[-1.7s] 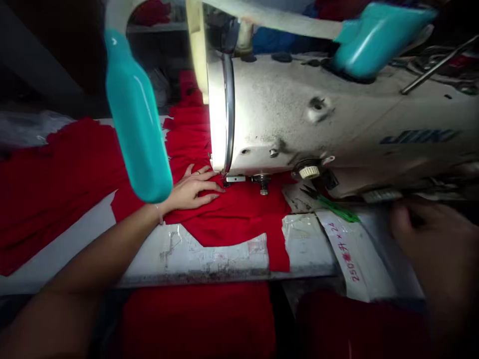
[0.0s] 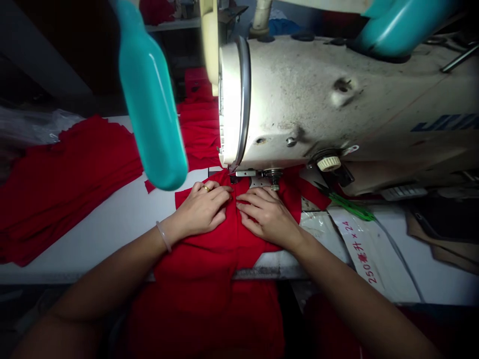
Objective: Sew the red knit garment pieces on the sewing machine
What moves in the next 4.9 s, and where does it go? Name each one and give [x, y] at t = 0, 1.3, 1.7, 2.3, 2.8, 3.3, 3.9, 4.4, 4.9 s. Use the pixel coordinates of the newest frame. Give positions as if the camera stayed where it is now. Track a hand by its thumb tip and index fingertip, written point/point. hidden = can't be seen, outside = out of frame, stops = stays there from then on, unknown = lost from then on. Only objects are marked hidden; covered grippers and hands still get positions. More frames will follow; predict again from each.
red knit garment piece: [228, 234] [231, 248] [225, 260] [231, 248] [234, 238] [235, 225] [233, 214] [243, 218] [236, 221]
left hand: [223, 205]/[228, 200] [205, 252]/[219, 231] [197, 268]/[210, 253] [224, 258]/[237, 246] [228, 268]/[241, 259] [228, 252]/[241, 238] [218, 210]/[229, 206] [224, 214]/[230, 208] [226, 219]/[213, 218]
right hand: [243, 211]/[234, 209] [227, 301]/[216, 293] [231, 352]/[234, 327] [247, 279]/[242, 266] [250, 272]/[246, 258] [251, 247]/[242, 230] [277, 203]/[258, 203] [240, 291]/[245, 300] [240, 299]/[235, 262]

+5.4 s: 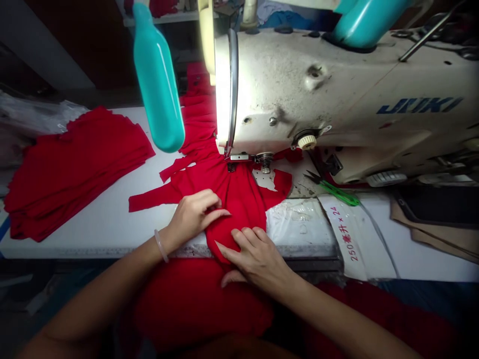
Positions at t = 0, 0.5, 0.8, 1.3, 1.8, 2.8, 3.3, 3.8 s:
red knit garment piece: [232, 201] [231, 199] [230, 196] [225, 191] [228, 192] [228, 186] [231, 183] [242, 183]
left hand: [228, 212]/[221, 210] [231, 217]/[234, 216] [233, 224]/[237, 219] [223, 208]/[233, 203] [222, 183]/[232, 178] [234, 191]/[222, 170] [231, 191]/[227, 176] [228, 182]/[229, 176]
right hand: [220, 285]/[218, 243] [217, 279]/[222, 243] [219, 275]/[228, 247] [240, 190]/[231, 178] [231, 203]/[229, 194] [239, 186]/[235, 171] [250, 192]/[245, 179] [403, 191]/[406, 164]

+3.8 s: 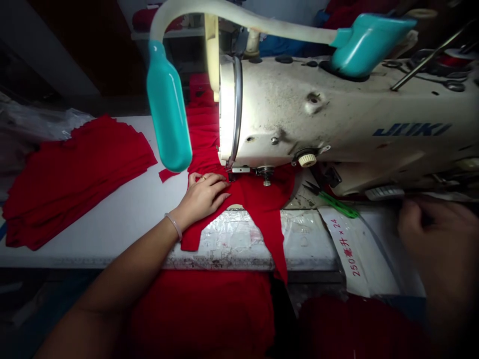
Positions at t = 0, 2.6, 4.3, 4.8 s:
red knit garment piece: [243, 194] [198, 136] stops
red knit garment piece: hidden hidden [238, 227] [228, 225]
right hand: [403, 207]/[405, 180] [259, 205]/[260, 204] [291, 255]/[285, 234] [262, 234]/[264, 241]

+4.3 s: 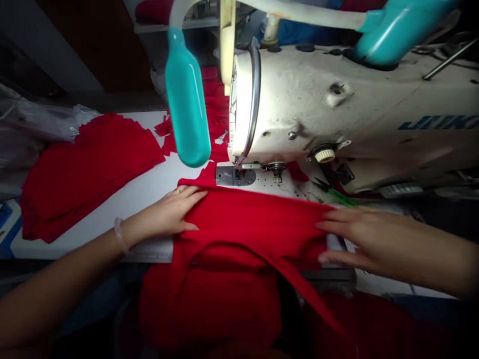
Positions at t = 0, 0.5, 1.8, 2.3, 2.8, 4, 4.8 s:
red knit garment piece: [247, 224] [236, 222] [235, 228] [241, 233] [240, 243] [230, 218] [236, 222]
left hand: [205, 226]/[210, 192] [187, 226]/[213, 188] [271, 321]/[269, 304] [300, 323]/[298, 325] [214, 263]/[212, 266] [240, 177]/[235, 174] [225, 216]/[239, 214]
right hand: [302, 253]/[295, 232] [271, 231]/[273, 238] [272, 317]/[267, 330] [285, 329]/[276, 310] [265, 295]/[260, 297] [249, 217]/[243, 218] [254, 218]/[247, 195]

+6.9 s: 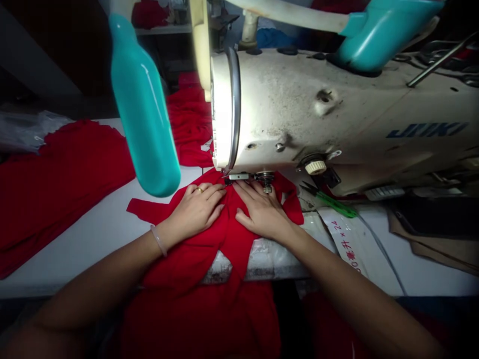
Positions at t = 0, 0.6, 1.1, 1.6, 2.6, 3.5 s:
red knit garment piece: [225, 224] [229, 224] [219, 218] [225, 236] [229, 257] [227, 248]
left hand: [224, 205]/[228, 193] [214, 205]/[224, 205] [168, 286]/[178, 271] [203, 247]/[209, 245] [214, 247]/[222, 240] [217, 273]/[229, 263]
right hand: [240, 209]/[234, 184] [254, 217]/[235, 207] [254, 252]/[241, 245] [216, 302]/[205, 294] [208, 358]/[187, 342] [247, 303]/[237, 289]

